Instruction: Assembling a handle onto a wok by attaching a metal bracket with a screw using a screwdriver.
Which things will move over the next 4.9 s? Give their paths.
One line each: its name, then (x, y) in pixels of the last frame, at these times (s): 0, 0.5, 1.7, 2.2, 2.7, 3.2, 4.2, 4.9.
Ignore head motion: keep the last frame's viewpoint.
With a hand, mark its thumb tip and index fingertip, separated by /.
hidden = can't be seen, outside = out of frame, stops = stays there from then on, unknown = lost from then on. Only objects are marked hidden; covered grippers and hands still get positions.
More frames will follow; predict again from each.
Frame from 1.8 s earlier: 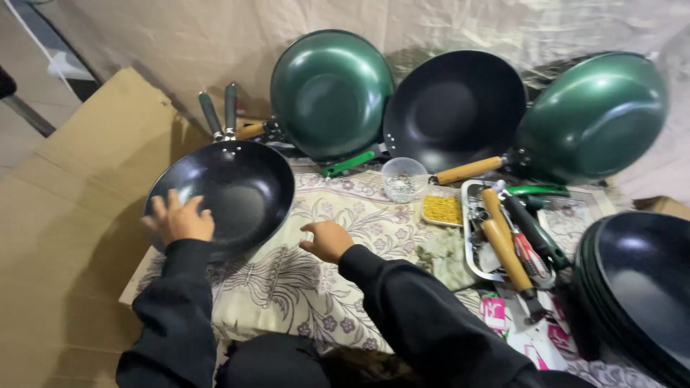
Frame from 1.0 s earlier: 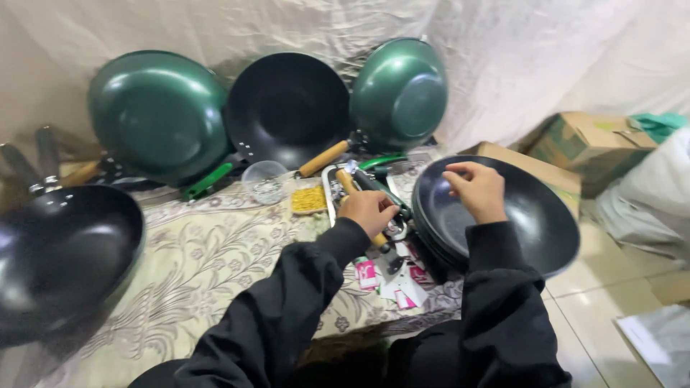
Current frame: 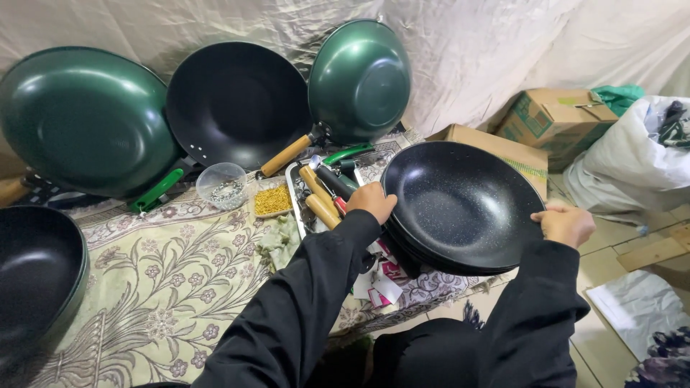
speckled black wok with green exterior, no handle: (464, 205) (470, 197) (231, 271) (229, 293) (225, 294) (223, 292) (204, 298) (200, 302)
left hand: (389, 197)/(379, 202) (396, 191)/(385, 196) (150, 276)/(139, 272) (156, 283)/(151, 286) (156, 274)/(152, 279) (159, 258)/(152, 260) (191, 228)/(181, 221) (214, 235)/(204, 206)
right hand: (534, 218)/(544, 209) (543, 212)/(557, 201) (320, 239)/(324, 235) (312, 275)/(315, 274) (306, 258)/(315, 264) (303, 251)/(306, 230) (285, 283)/(290, 253) (283, 312)/(286, 289)

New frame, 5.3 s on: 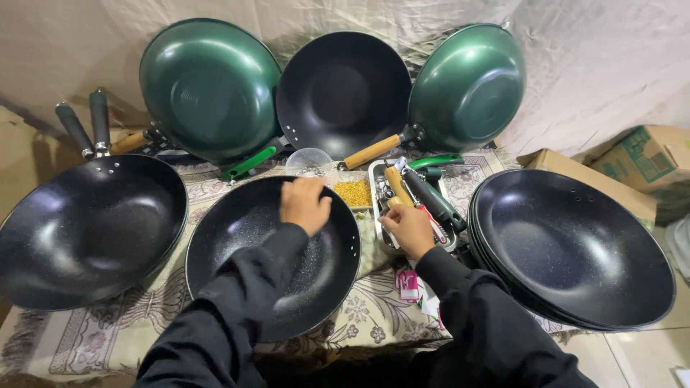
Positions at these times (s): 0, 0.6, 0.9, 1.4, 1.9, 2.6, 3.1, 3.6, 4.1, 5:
shiny metal handle bracket: hidden hidden hidden (384, 201) (366, 214) (348, 229) (348, 233) (348, 233) (347, 232) (366, 227)
left hand: (328, 200)/(325, 184) (369, 223)/(382, 195) (370, 224)/(386, 194) (384, 212)/(388, 190) (355, 231)/(352, 221) (339, 238)/(341, 226) (335, 237)/(341, 230) (335, 237)/(340, 230) (338, 241)/(340, 226) (368, 271)/(345, 247)
right hand: (379, 220)/(387, 222) (388, 209)/(386, 208) (386, 210)/(385, 211) (388, 209)/(396, 211) (379, 209)/(380, 218) (357, 235)/(356, 231) (358, 238)/(355, 232) (357, 239)/(354, 233) (356, 238)/(353, 233) (369, 232)/(367, 230)

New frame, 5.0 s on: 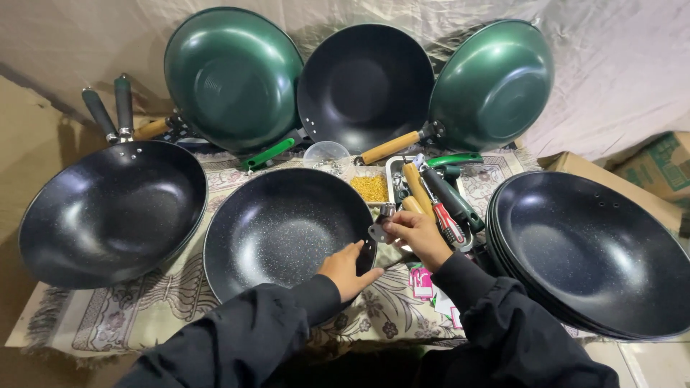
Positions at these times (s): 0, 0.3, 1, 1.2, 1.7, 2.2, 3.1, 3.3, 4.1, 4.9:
speckled black wok with green exterior, no handle: (290, 244) (290, 244) (291, 235) (298, 229) (325, 238) (322, 246) (320, 252) stops
shiny metal handle bracket: (383, 223) (384, 221) (405, 189) (401, 188) (374, 198) (362, 218) (357, 226) (355, 229) (353, 227) (354, 234)
left hand: (383, 267)/(361, 242) (370, 284)/(362, 256) (353, 249)/(344, 251) (337, 233)/(329, 230) (308, 207)/(309, 214) (318, 212)/(318, 223) (329, 219)/(322, 230) (331, 222)/(317, 235) (338, 235)/(309, 239) (331, 235)/(311, 245)
right hand: (385, 228)/(383, 227) (387, 225)/(385, 224) (406, 191)/(400, 192) (401, 189)/(393, 188) (374, 192)/(369, 193) (367, 211)/(364, 210) (357, 225)/(363, 212) (353, 230)/(360, 216) (370, 222)/(366, 204) (369, 246)/(371, 218)

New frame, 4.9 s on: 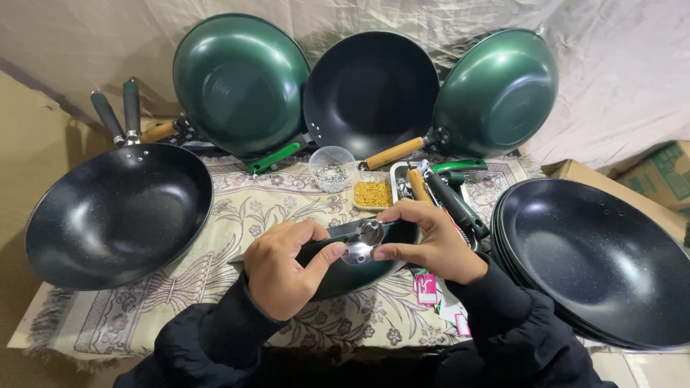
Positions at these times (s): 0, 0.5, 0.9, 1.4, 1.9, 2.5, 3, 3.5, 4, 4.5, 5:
speckled black wok with green exterior, no handle: (328, 260) (327, 259) (328, 259) (328, 259) (327, 258) (327, 259) (327, 259) (325, 259) (321, 259) (317, 256) (307, 250)
shiny metal handle bracket: (362, 242) (363, 245) (363, 246) (363, 247) (362, 248) (363, 247) (362, 248) (360, 252) (358, 258) (356, 260) (353, 266)
left hand: (340, 243)/(319, 252) (341, 247)/(323, 252) (342, 248)/(324, 253) (343, 250)/(322, 254) (343, 251)/(322, 254) (342, 249)/(321, 255) (342, 249)/(322, 255) (341, 257)/(320, 260) (349, 267)/(336, 264) (346, 270)/(331, 272) (338, 271)/(322, 273)
right hand: (378, 254)/(379, 226) (375, 256)/(377, 232) (374, 257)/(376, 233) (374, 257)/(377, 232) (375, 258)/(376, 233) (375, 256)/(376, 233) (373, 257)/(375, 237) (369, 260)/(372, 241) (362, 268)/(368, 249) (358, 269)/(366, 253) (353, 269)/(359, 255)

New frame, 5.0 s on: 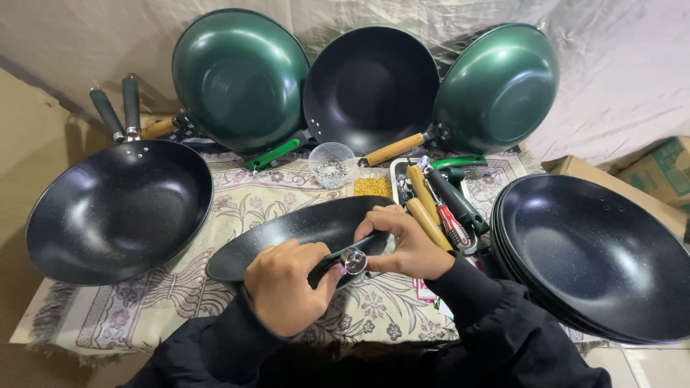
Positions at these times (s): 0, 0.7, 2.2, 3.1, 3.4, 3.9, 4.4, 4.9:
speckled black wok with green exterior, no handle: (307, 246) (297, 243) (262, 190) (258, 187) (261, 198) (260, 212) (273, 231) (283, 255)
shiny metal handle bracket: (354, 262) (353, 272) (246, 150) (258, 151) (271, 162) (273, 177) (294, 199) (345, 228)
small silver screw: hidden hidden hidden hidden hidden (359, 164) (348, 150) (323, 212)
left hand: (338, 267)/(322, 268) (338, 278)/(319, 283) (253, 161)/(231, 162) (261, 161)/(244, 160) (268, 174)/(258, 170) (265, 189)/(261, 183) (285, 212)/(281, 210) (333, 243)/(324, 236)
right hand: (353, 265)/(359, 250) (353, 267)/(359, 252) (354, 195)/(348, 197) (332, 181)/(335, 184) (328, 179)/(330, 182) (367, 176)/(368, 169) (355, 155)/(352, 145) (325, 216)/(319, 212)

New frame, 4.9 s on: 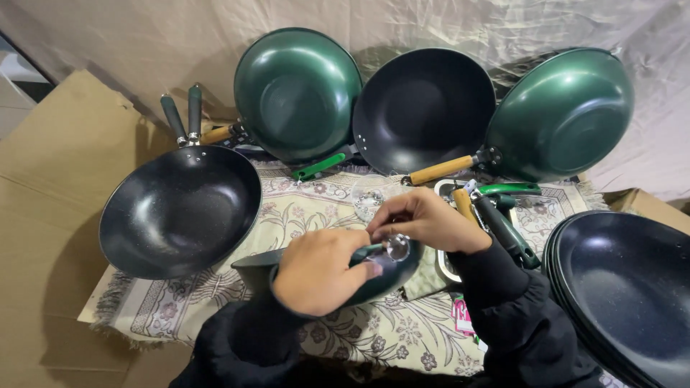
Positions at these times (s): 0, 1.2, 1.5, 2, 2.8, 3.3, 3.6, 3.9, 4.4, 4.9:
speckled black wok with green exterior, no handle: (327, 272) (337, 275) (336, 275) (336, 274) (336, 274) (334, 275) (333, 271) (331, 274) (335, 279) (338, 282)
shiny metal handle bracket: (389, 251) (408, 276) (409, 275) (408, 274) (407, 274) (394, 258) (386, 250) (378, 250) (375, 260) (375, 260)
left hand: (377, 266)/(367, 256) (393, 288)/(380, 274) (392, 288)/(382, 273) (391, 287)/(385, 274) (392, 288)/(375, 272) (382, 270)/(368, 255) (376, 264)/(363, 252) (370, 264)/(356, 253) (364, 267)/(353, 276) (368, 273)/(339, 283)
right hand: (370, 237)/(365, 232) (387, 280)/(382, 280) (389, 280)/(385, 280) (391, 277)/(386, 280) (390, 272)/(384, 273) (398, 241)/(371, 240) (396, 273)/(364, 241) (376, 272)/(360, 241) (376, 275)/(361, 250) (379, 273)/(365, 245)

